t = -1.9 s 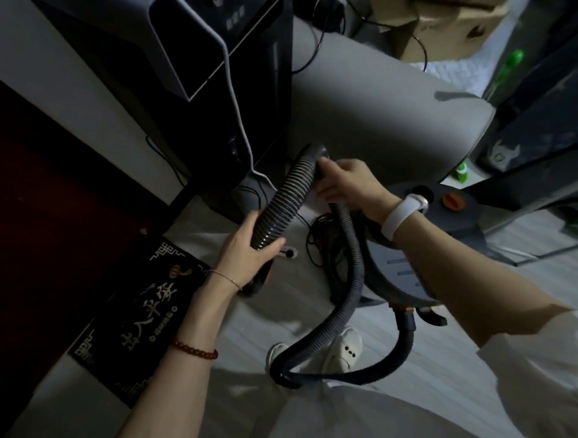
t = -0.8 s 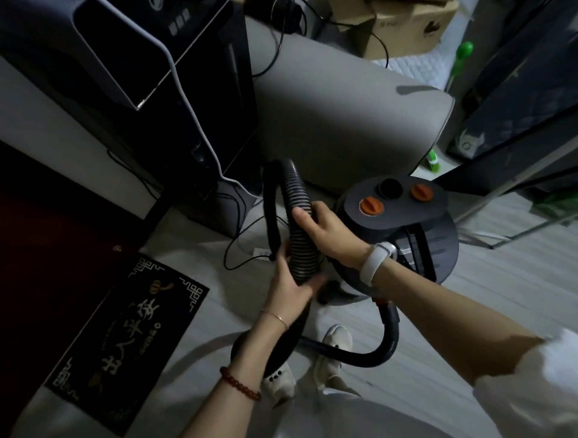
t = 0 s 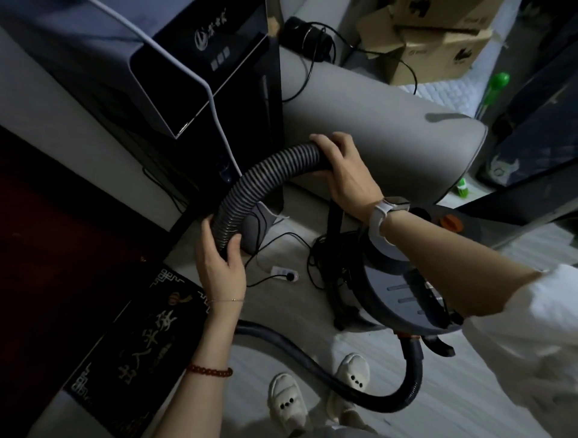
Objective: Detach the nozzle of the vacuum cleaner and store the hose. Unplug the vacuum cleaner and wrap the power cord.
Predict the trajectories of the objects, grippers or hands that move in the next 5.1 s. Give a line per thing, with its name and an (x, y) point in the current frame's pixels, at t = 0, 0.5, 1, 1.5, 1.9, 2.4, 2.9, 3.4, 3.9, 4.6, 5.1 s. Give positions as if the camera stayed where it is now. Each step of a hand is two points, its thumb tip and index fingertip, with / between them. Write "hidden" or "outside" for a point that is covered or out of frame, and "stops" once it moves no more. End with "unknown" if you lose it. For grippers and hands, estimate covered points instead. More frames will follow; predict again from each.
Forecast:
black ribbed vacuum hose: (262, 177) (375, 120) (551, 160) outside outside outside (543, 354) (520, 334) (410, 297) stops
black power cord with plug: (298, 238) (298, 238) (298, 238) (298, 238) (298, 238) (298, 238) (298, 238) (298, 238) (298, 238) (298, 238) (283, 236)
left hand: (236, 234)/(206, 217) (313, 175)/(292, 157) (439, 172)/(436, 152) (518, 254)/(492, 234) (525, 371)/(518, 362) (497, 414)/(463, 380) (400, 352)/(389, 328) (389, 347)/(375, 331) (383, 343)/(373, 321) (264, 282)/(264, 272) (282, 272)/(279, 275)
right hand: (316, 169)/(314, 135) (421, 121)/(425, 82) (546, 204)/(565, 174) outside outside (518, 343)/(508, 337) (448, 357)/(449, 341) (438, 350)/(436, 340) (425, 366)/(418, 347) (290, 293)/(291, 282) (287, 281)/(288, 275)

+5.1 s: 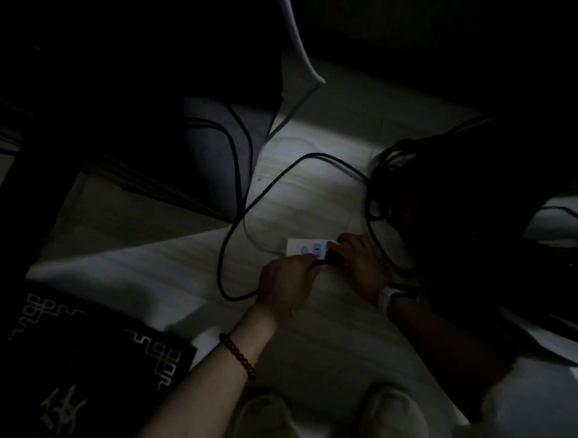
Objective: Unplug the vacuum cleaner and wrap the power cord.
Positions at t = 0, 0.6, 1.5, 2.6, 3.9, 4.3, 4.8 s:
black power cord with plug: (312, 155) (311, 151) (321, 145) hidden hidden hidden (355, 219)
left hand: (323, 261)/(315, 266) (309, 264)/(304, 268) (320, 230)/(310, 238) unknown
right hand: (331, 272)/(329, 255) (325, 270)/(324, 241) (321, 276)/(323, 246) unknown

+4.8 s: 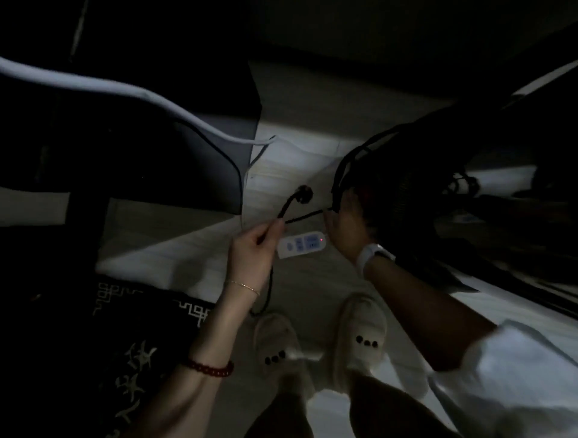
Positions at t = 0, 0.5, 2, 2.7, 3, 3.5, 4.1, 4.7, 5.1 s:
gray canister vacuum cleaner with orange knobs: (488, 194) (488, 194) (513, 199) (559, 224) outside stops
black power cord with plug: (307, 215) (304, 193) (343, 208) (348, 203) (347, 254) outside hidden hidden hidden
left hand: (279, 221)/(288, 224) (276, 214)/(285, 218) (334, 215)/(323, 211) (338, 191)/(332, 183) (341, 237)/(331, 226) outside unknown
right hand: (328, 210)/(348, 189) (350, 205)/(360, 202) (375, 241)/(380, 224) (408, 273)/(412, 254) (388, 248)/(385, 240) outside unknown

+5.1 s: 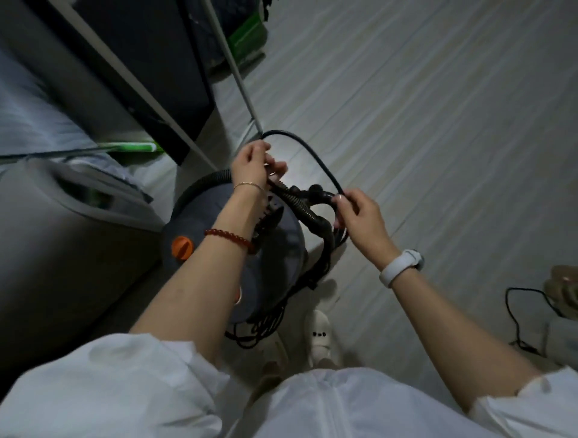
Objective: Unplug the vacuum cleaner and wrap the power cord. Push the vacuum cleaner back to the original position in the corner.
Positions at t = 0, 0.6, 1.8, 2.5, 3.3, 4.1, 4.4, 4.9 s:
gray canister vacuum cleaner with orange knobs: (239, 253) (239, 253) (236, 248) (319, 234) (479, 215) (532, 102) (556, 68) outside
black ribbed vacuum hose: (291, 199) (291, 199) (193, 174) (338, 160) outside outside outside outside
black power cord with plug: (312, 152) (204, 150) hidden (264, 181) (438, 179) (510, 52) (545, 28) outside
left hand: (260, 145)/(270, 149) (141, 182)/(160, 186) (168, 216)/(161, 207) (319, 222)/(302, 191) (485, 205)/(486, 191) (543, 73)/(551, 65) (572, 37)/outside outside
right hand: (336, 197)/(332, 204) (252, 153)/(255, 149) (234, 238)/(236, 212) (335, 228)/(346, 212) (518, 214)/(525, 231) outside outside outside

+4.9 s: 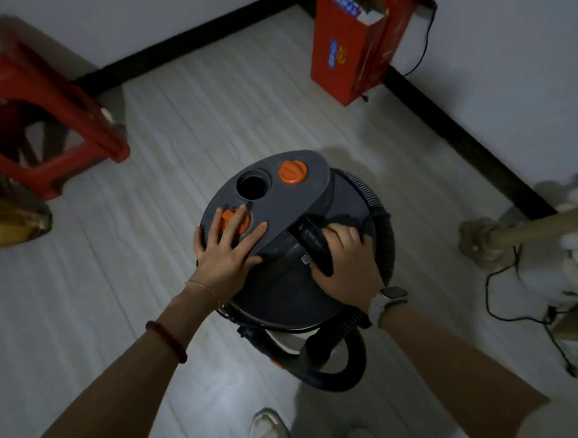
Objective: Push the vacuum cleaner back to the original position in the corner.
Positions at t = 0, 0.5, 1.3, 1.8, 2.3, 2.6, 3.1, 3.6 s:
gray canister vacuum cleaner with orange knobs: (289, 239) (197, 103) outside outside outside outside outside outside
black ribbed vacuum hose: (372, 200) (274, 84) outside outside outside outside outside outside
black power cord with plug: (271, 327) (208, 174) (159, 31) outside outside outside outside outside
left hand: (265, 251)/(264, 223) (173, 121)/(173, 82) (165, 3)/outside outside outside outside outside outside
right hand: (311, 261)/(322, 234) (214, 114)/(217, 90) outside outside outside outside outside outside

